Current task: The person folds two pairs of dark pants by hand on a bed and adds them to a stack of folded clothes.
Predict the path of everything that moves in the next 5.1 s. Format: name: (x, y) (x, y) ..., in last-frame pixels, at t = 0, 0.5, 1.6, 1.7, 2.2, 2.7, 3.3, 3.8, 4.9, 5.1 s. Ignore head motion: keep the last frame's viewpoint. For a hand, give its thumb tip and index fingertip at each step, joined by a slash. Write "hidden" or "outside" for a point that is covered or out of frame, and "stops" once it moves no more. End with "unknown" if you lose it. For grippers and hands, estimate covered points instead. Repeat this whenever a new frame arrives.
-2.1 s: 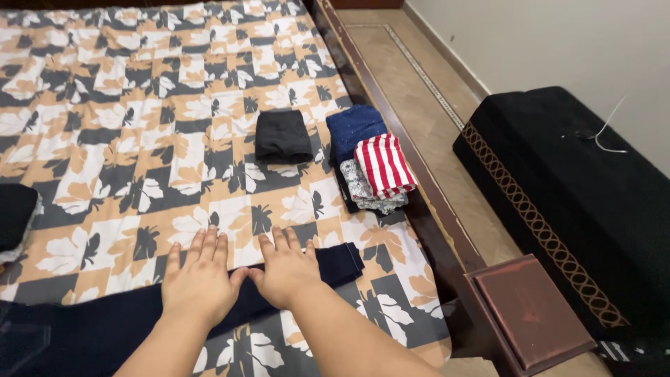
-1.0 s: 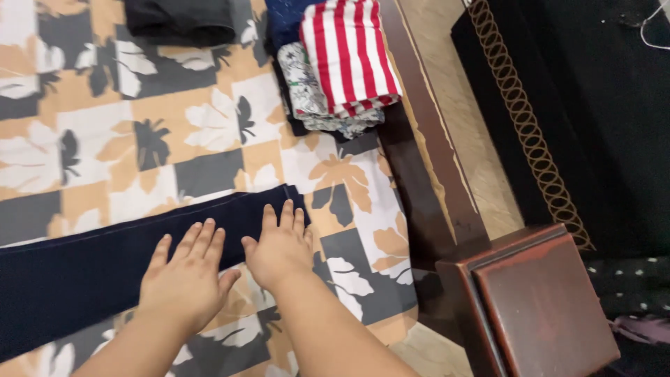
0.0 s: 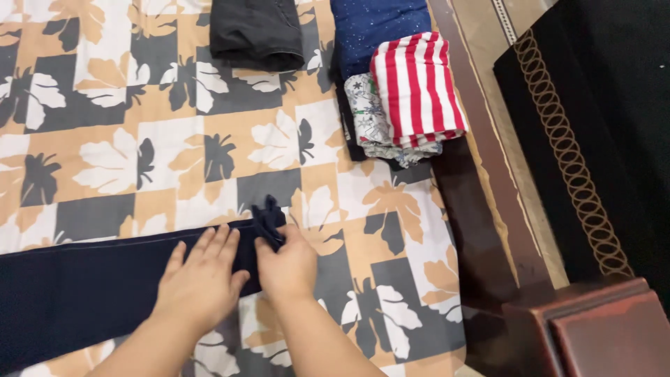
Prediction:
navy blue jeans: (110, 285) outside (69, 314) (77, 313) (71, 304) (55, 301) (31, 296) (27, 297) (6, 288) outside
left hand: (244, 279)/(233, 233) (88, 286)/(89, 224) (164, 315)/(160, 270) (170, 317)/(164, 273) (176, 305)/(161, 260) (219, 286)/(201, 240) (125, 276)/(114, 228) (100, 286)/(87, 240) (122, 301)/(125, 260) (42, 325)/(37, 259)
right hand: (260, 239)/(274, 237) (120, 273)/(143, 263) (163, 305)/(179, 257) (167, 303)/(183, 256) (200, 259)/(233, 234) (238, 237)/(254, 217) (133, 261)/(158, 225) (111, 290)/(105, 262) (115, 267)/(159, 242) (34, 261)/(77, 239)

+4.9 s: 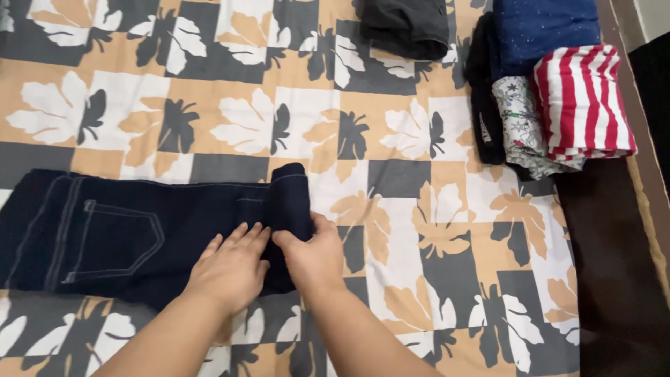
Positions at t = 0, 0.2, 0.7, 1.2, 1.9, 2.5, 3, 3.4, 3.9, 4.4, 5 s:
navy blue jeans: (162, 232) (131, 231) (116, 234) (121, 233) (153, 234) (141, 222) (132, 230) (145, 235) (149, 233) (138, 231) (73, 217)
left hand: (266, 265)/(264, 228) (199, 273)/(199, 213) (156, 252)/(169, 213) (183, 268)/(180, 221) (198, 208)/(214, 209) (94, 210)/(88, 199) (137, 245)/(151, 198) (159, 259)/(164, 207) (165, 257)/(170, 206) (150, 238)/(157, 197) (85, 222)/(89, 153)
right hand: (278, 235)/(303, 217) (227, 216)/(247, 202) (158, 274)/(174, 226) (207, 251)/(260, 233) (223, 230)/(248, 224) (92, 250)/(95, 217) (129, 258)/(158, 206) (145, 276)/(172, 213) (153, 273)/(180, 212) (140, 240)/(182, 233) (71, 240)/(127, 215)

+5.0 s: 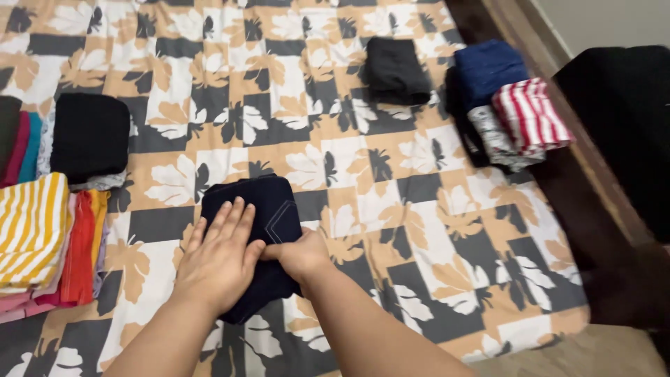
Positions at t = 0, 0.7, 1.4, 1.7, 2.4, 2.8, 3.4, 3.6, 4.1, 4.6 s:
navy blue jeans: (251, 243) (369, 286) (444, 226) (435, 184) (420, 127) (434, 117) (436, 112) (426, 110) (401, 109) (393, 133)
left hand: (260, 244)/(250, 206) (369, 253)/(343, 202) (443, 207)/(420, 155) (438, 170)/(420, 127) (422, 118)/(410, 74) (425, 115)/(414, 75) (432, 115)/(420, 82) (423, 114)/(414, 84) (406, 113)/(397, 89) (402, 134)/(393, 121)
right hand: (261, 253)/(275, 239) (379, 299)/(392, 269) (456, 240)/(460, 220) (446, 195)/(451, 181) (432, 138)/(440, 129) (451, 127)/(453, 120) (447, 118)/(445, 116) (434, 116)/(434, 117) (408, 120)/(407, 119) (405, 146)/(420, 132)

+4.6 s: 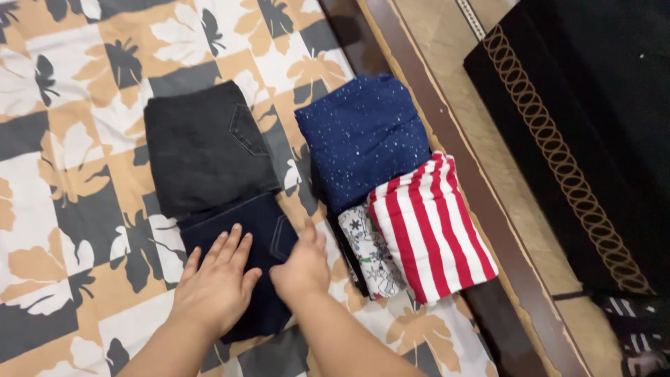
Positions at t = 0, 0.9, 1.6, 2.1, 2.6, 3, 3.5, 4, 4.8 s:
navy blue jeans: (244, 264) (281, 273) stops
left hand: (257, 270)/(245, 231) (203, 320)/(173, 256) outside unknown
right hand: (274, 273)/(304, 226) (218, 332)/(238, 256) outside unknown

